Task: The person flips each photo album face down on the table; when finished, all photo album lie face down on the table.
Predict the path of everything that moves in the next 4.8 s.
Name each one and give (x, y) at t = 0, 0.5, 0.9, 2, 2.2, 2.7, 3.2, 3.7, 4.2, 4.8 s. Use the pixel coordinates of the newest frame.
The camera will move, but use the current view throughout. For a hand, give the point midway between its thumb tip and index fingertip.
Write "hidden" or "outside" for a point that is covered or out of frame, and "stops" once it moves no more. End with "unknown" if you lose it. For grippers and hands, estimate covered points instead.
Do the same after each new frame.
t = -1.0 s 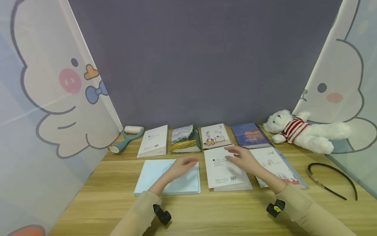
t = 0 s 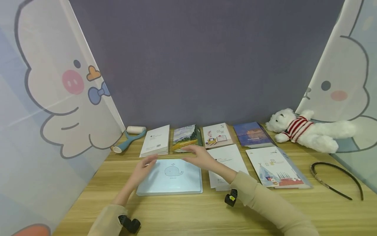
light blue photo album: (171, 176) (171, 176) (171, 176) (170, 175) (170, 175) (169, 175) (170, 174) (170, 170) (164, 158) (165, 153)
left hand: (154, 159) (145, 165) (143, 170) (139, 164) (137, 162) (134, 159) (138, 159) (149, 159) (154, 158) (154, 158)
right hand: (180, 156) (161, 164) (151, 178) (142, 177) (138, 180) (134, 174) (140, 165) (150, 153) (157, 139) (164, 135)

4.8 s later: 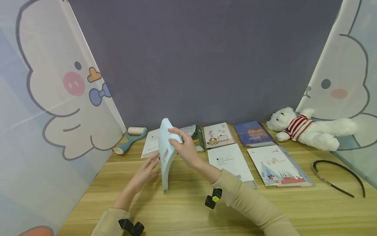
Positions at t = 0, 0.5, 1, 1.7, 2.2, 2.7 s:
light blue photo album: (167, 153) (170, 157) (172, 162) (174, 168) (172, 171) (172, 172)
left hand: (156, 158) (159, 161) (158, 165) (154, 173) stops
right hand: (166, 136) (177, 140) (188, 147) (194, 163) (194, 168) (194, 171)

